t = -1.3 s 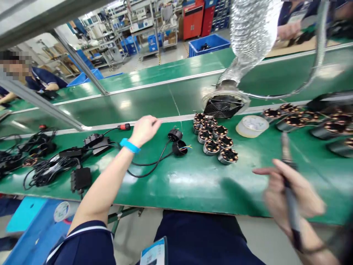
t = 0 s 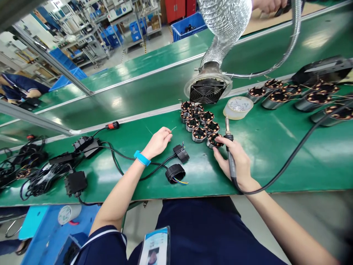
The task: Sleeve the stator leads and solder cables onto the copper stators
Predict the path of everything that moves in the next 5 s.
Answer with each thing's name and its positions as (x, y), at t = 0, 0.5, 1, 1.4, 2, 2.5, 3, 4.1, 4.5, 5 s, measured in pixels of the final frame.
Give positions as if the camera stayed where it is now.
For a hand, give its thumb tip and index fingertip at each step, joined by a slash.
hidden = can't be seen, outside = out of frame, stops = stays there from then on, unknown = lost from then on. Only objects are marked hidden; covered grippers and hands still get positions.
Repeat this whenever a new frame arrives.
soldering iron: (231, 155) (241, 154) (240, 138) (229, 150) (214, 152) (211, 155) (217, 156) (219, 158) (212, 159) (214, 156)
copper-wound stator: (199, 135) (199, 135) (198, 134) (205, 138) (202, 145) (196, 149) stops
copper-wound stator: (215, 141) (224, 144) (228, 132) stops
black motor cap with cable: (181, 153) (181, 153) (181, 153) (181, 153) (183, 177) (187, 161) (188, 163) (189, 168) (189, 171) (186, 167)
thin solder wire: (150, 131) (154, 118) stops
left hand: (172, 135)/(172, 141) (185, 140)/(187, 141) (204, 142)/(195, 137) (190, 141)/(187, 147) (193, 175)/(189, 174) (190, 147)/(187, 151) (195, 160)/(194, 153) (197, 158)/(196, 158) (196, 160)/(196, 162) (195, 158)/(193, 160)
right hand: (215, 147)/(217, 137) (223, 146)/(228, 135) (221, 135)/(227, 124) (213, 148)/(215, 136) (203, 151)/(200, 141) (194, 153)/(194, 143) (195, 154)/(202, 142) (197, 156)/(204, 142) (196, 159)/(193, 148) (195, 154)/(194, 146)

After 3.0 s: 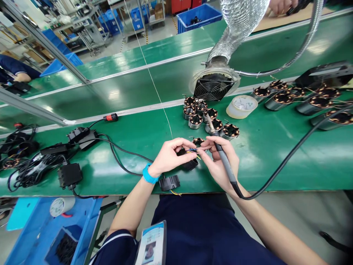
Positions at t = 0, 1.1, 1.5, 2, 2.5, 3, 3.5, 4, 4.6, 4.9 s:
soldering iron: (222, 153) (224, 155) (217, 156) (219, 153) (218, 149) (239, 151) (235, 157) (235, 158) (239, 156) (237, 155)
black motor cap with cable: (189, 160) (190, 165) (189, 167) (187, 163) (185, 154) (184, 149) stops
left hand: (199, 156)/(197, 149) (200, 154)/(199, 155) (199, 157)/(198, 159) (198, 155)/(195, 156) (192, 142)/(190, 147) (188, 137)/(187, 142) stops
right hand: (199, 150)/(207, 138) (200, 152)/(210, 139) (200, 155)/(199, 144) (199, 150)/(199, 141) (202, 144)/(200, 135) (219, 140)/(208, 140) (212, 146)/(203, 146) (212, 146)/(202, 147) (217, 145)/(208, 144) (216, 144)/(206, 143)

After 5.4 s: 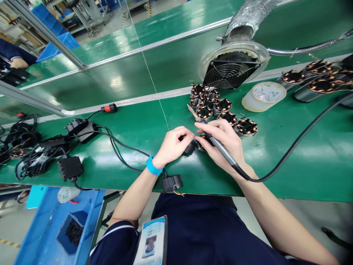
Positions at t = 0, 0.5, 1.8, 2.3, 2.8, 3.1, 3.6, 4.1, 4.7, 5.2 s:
soldering iron: (218, 146) (215, 149) (258, 177) (256, 178) (257, 178) (257, 179) (265, 181) (244, 167) (214, 143) (216, 153)
left hand: (195, 134)/(193, 142) (195, 137)/(194, 142) (197, 135)/(194, 140) (196, 135)/(194, 139) (196, 135)/(195, 139) (196, 135)/(195, 139) (196, 135)/(194, 139) (196, 134)/(194, 139) (197, 133)/(195, 139) (200, 142)/(196, 145)
right hand: (201, 135)/(195, 125) (202, 137)/(194, 126) (231, 152)/(216, 154) (228, 151)/(215, 152) (230, 152)/(217, 153) (229, 151)/(216, 153) (239, 152)/(223, 152) (221, 145)/(217, 138) (202, 135)/(194, 124) (205, 143)/(200, 131)

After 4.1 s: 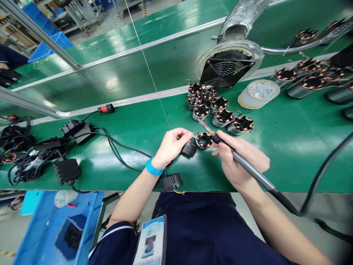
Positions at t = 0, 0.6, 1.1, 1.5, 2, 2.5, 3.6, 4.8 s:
soldering iron: (243, 162) (213, 140) (216, 150) (209, 150) (221, 150) (226, 153) (249, 187) (248, 178)
left hand: (194, 132)/(193, 137) (195, 131)/(194, 137) (199, 140)/(195, 143) (200, 140)/(196, 145) (198, 138)/(194, 143) (198, 138)/(195, 144) stops
right hand: (220, 141)/(215, 134) (201, 133)/(193, 122) (204, 140)/(199, 129) (199, 145)/(192, 136) (206, 143)/(206, 133) (209, 142)/(212, 132) (238, 169)/(217, 164) (240, 160)/(219, 155)

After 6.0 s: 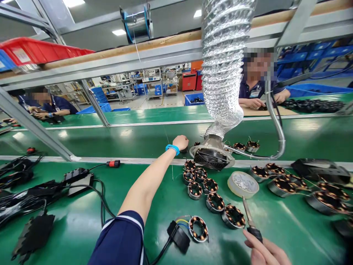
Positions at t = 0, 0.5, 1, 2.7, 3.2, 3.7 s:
soldering iron: hidden hidden (251, 229) hidden hidden outside
copper-wound stator: (184, 149) (192, 147) (188, 145) (187, 149) (185, 151) (176, 149)
left hand: (188, 140)/(188, 143) (194, 140)/(189, 138) (189, 146)/(185, 144) (185, 141)/(185, 140) (185, 148)/(181, 145) (177, 147)/(173, 142)

